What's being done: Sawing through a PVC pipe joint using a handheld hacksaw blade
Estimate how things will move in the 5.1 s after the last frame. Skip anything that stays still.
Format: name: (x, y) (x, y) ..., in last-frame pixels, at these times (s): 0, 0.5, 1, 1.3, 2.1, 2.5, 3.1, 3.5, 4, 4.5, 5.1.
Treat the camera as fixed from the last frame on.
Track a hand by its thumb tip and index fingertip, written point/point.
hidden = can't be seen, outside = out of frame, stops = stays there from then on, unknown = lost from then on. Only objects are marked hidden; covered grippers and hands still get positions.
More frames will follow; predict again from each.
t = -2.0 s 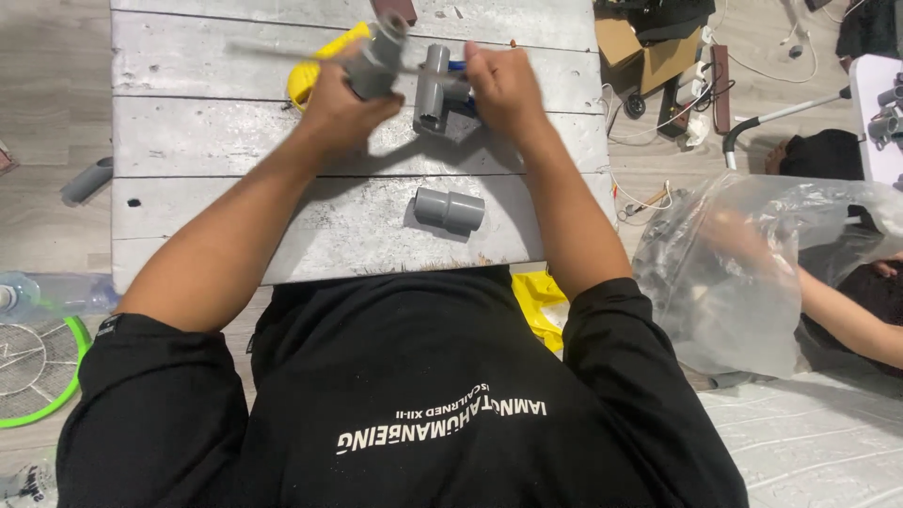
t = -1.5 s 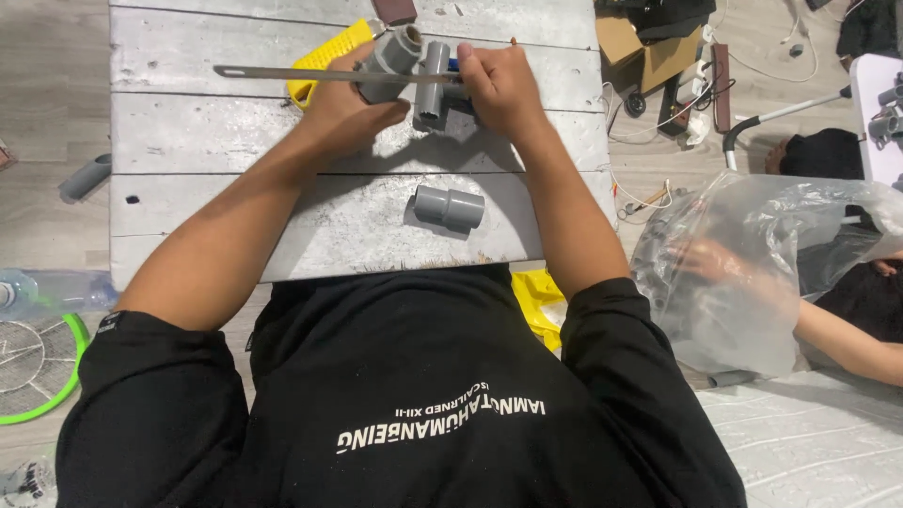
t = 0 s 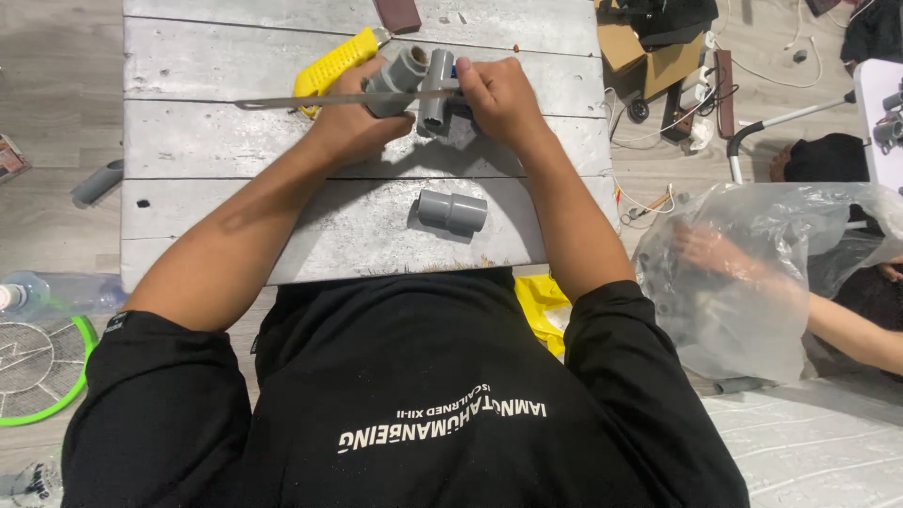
grey PVC pipe joint with stepped end: (392, 83) (374, 63) (376, 68) (370, 58) (379, 66) (381, 65) (379, 67) (380, 63) (383, 68) (387, 75) (388, 78)
metal hacksaw blade: (356, 99) (371, 71) (371, 77) (376, 67) (370, 76) (366, 74) (365, 76) (369, 73) (360, 76) (352, 86) (355, 93)
left hand: (405, 123)/(403, 99) (400, 105)/(393, 71) (397, 104)/(394, 82) (398, 96)/(387, 71) (405, 102)/(395, 80) (402, 105)/(393, 81) (405, 105)/(395, 79) (403, 103)/(395, 72) (404, 107)/(397, 76) (404, 109)/(403, 81) (410, 112)/(405, 93)
right hand: (463, 64)/(479, 108) (480, 51)/(496, 98) (483, 50)/(489, 91) (489, 48)/(498, 86) (485, 54)/(489, 94) (478, 55)/(489, 98) (478, 52)/(486, 93) (483, 52)/(498, 96) (472, 56)/(485, 100) (465, 62)/(479, 102) (459, 72)/(480, 104)

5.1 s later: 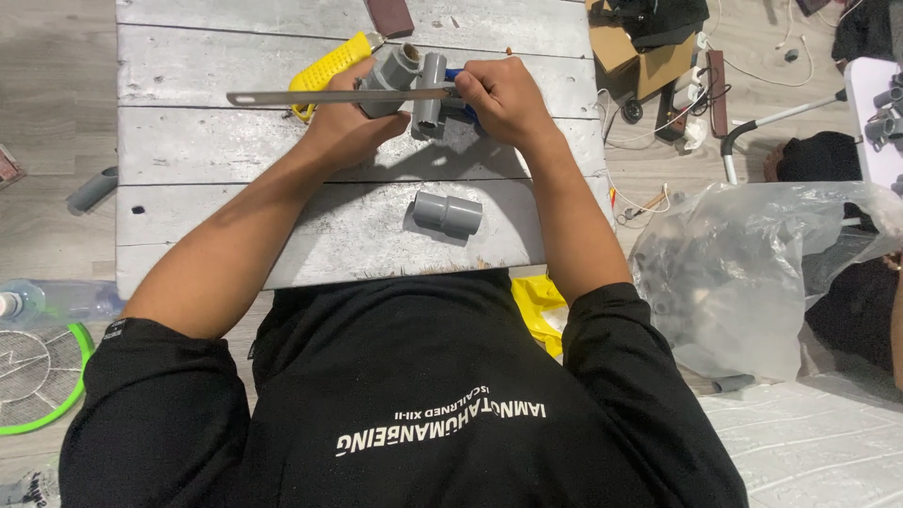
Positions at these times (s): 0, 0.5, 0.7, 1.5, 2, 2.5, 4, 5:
grey PVC pipe joint with stepped end: (385, 82) (387, 82) (376, 65) (383, 74) (387, 75) (372, 63) (386, 80) (368, 63)
metal hacksaw blade: (353, 96) (355, 97) (373, 73) (363, 86) (361, 90) (368, 71) (353, 92) (357, 70)
left hand: (407, 115)/(403, 96) (414, 121)/(404, 93) (401, 104)/(396, 67) (399, 111)/(399, 85) (400, 113)/(402, 85) (393, 101)/(393, 57) (401, 116)/(398, 90) (395, 100)/(383, 76)
right hand: (456, 75)/(477, 106) (460, 67)/(471, 103) (479, 53)/(496, 90) (472, 57)/(483, 96) (471, 60)/(483, 97) (480, 52)/(491, 95) (464, 63)/(472, 107) (471, 54)/(483, 97)

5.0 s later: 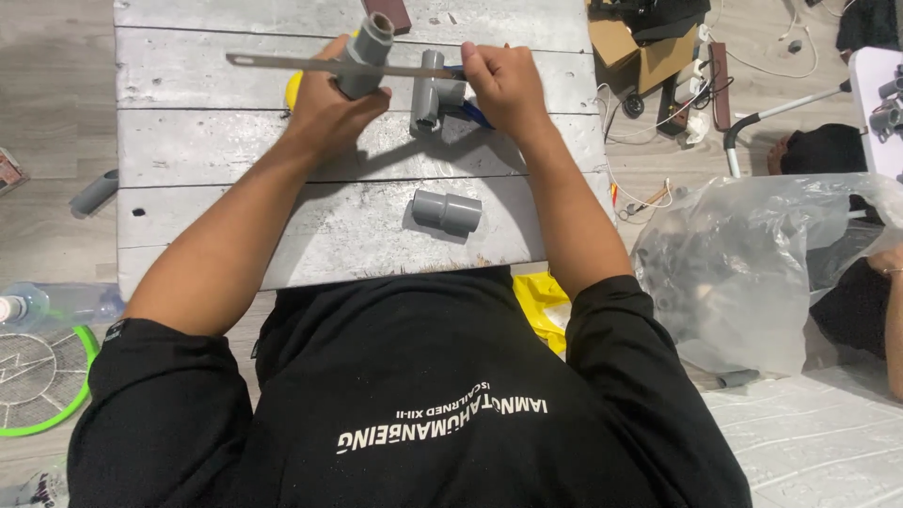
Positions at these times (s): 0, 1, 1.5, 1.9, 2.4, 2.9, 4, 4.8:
grey PVC pipe joint with stepped end: (363, 59) (377, 73) (369, 61) (369, 64) (394, 83) (375, 70) (382, 78) (373, 68)
metal hacksaw blade: (353, 68) (348, 85) (366, 69) (364, 73) (341, 108) (356, 83) (358, 92) (355, 80)
left hand: (391, 97)/(378, 72) (395, 108)/(388, 86) (391, 96)/(383, 63) (393, 99)/(389, 64) (404, 120)/(394, 105) (397, 104)/(388, 85) (396, 113)/(391, 94) (391, 102)/(386, 77)
right hand: (467, 49)/(480, 93) (462, 57)/(479, 95) (477, 48)/(492, 90) (476, 51)/(486, 89) (453, 66)/(461, 100) (466, 59)/(479, 96) (463, 60)/(478, 98) (471, 58)/(479, 94)

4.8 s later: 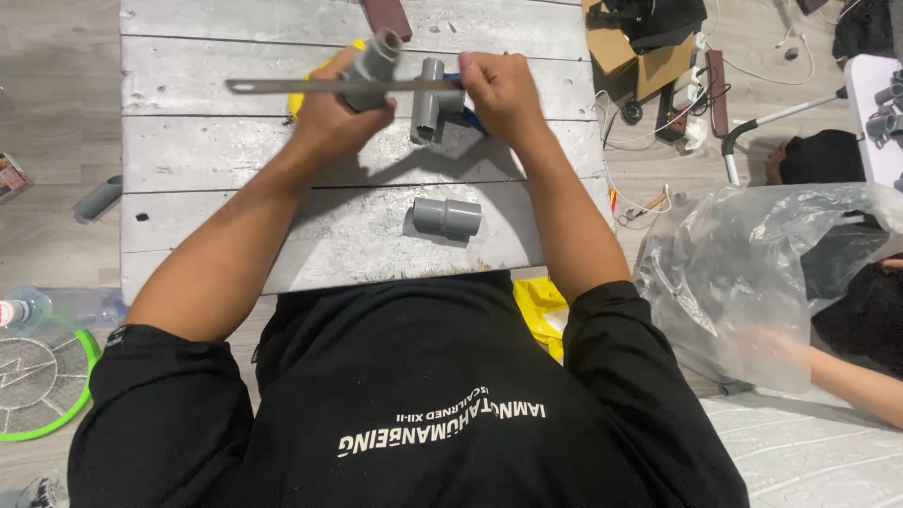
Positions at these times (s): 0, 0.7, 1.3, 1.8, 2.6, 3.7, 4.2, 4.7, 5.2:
grey PVC pipe joint with stepped end: (370, 73) (382, 86) (396, 91) (385, 85) (373, 76) (373, 79) (370, 75) (400, 92) (369, 73)
metal hacksaw blade: (353, 86) (347, 104) (353, 112) (355, 105) (354, 86) (348, 90) (354, 85) (338, 118) (352, 84)
left hand: (388, 106)/(383, 83) (396, 116)/(393, 103) (404, 129)/(394, 105) (399, 122)/(398, 99) (395, 109)/(383, 89) (393, 113)/(386, 92) (390, 109)/(384, 85) (413, 126)/(402, 101) (388, 106)/(381, 81)
right hand: (467, 62)/(476, 98) (458, 69)/(468, 103) (458, 73)/(465, 108) (461, 65)/(467, 101) (465, 65)/(470, 102) (456, 64)/(466, 102) (462, 60)/(470, 102) (448, 75)/(460, 110) (463, 63)/(473, 99)

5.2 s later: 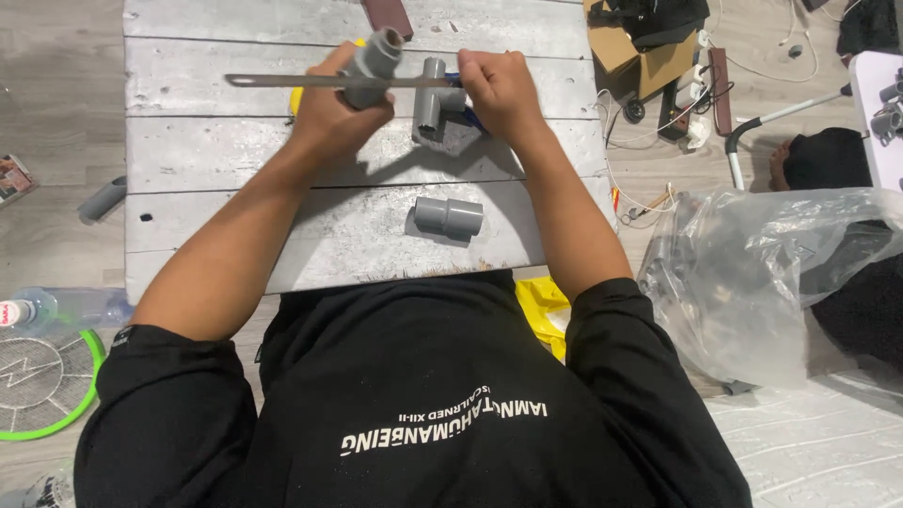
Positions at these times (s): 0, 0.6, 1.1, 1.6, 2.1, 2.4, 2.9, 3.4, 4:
grey PVC pipe joint with stepped end: (370, 71) (395, 89) (369, 66) (388, 86) (398, 88) (396, 88) (378, 77) (373, 77) (380, 83)
metal hacksaw blade: (353, 82) (339, 116) (349, 77) (357, 109) (347, 117) (347, 124) (349, 91) (364, 89) (354, 100)
left hand: (389, 104)/(382, 79) (410, 125)/(405, 100) (395, 101)/(390, 65) (401, 124)/(398, 99) (407, 125)/(400, 96) (407, 125)/(401, 104) (397, 109)/(388, 92) (399, 109)/(388, 89) (396, 119)/(394, 94)
right hand: (465, 61)/(474, 97) (449, 74)/(459, 107) (469, 57)/(472, 90) (463, 72)/(469, 102) (454, 69)/(467, 100) (450, 72)/(465, 105) (460, 58)/(470, 95) (472, 64)/(477, 95) (459, 64)/(466, 101)

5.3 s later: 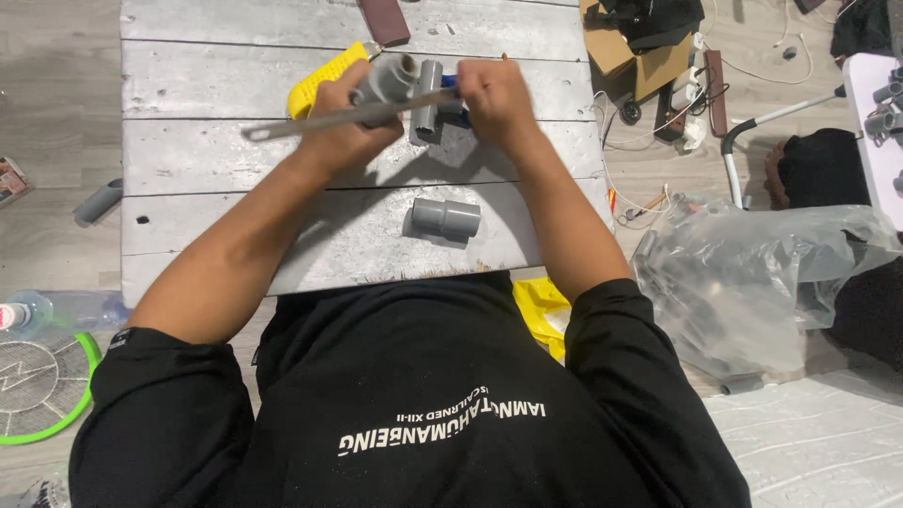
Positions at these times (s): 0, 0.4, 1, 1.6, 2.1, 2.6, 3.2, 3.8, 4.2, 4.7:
metal hacksaw blade: (358, 114) (350, 131) (340, 135) (362, 112) (339, 128) (349, 106) (357, 112) (354, 92) (360, 93) (355, 109)
left hand: (394, 120)/(388, 100) (402, 128)/(392, 106) (416, 127)/(403, 109) (400, 124)/(399, 88) (401, 130)/(396, 102) (392, 120)/(385, 106) (401, 127)/(396, 103) (389, 109)/(384, 87) (390, 109)/(381, 89) (399, 128)/(391, 107)
right hand: (462, 73)/(466, 104) (451, 72)/(462, 105) (447, 80)/(460, 110) (457, 72)/(462, 105) (442, 78)/(454, 111) (453, 70)/(463, 105) (457, 78)/(462, 105) (466, 68)/(469, 100) (471, 68)/(472, 101) (455, 70)/(464, 106)

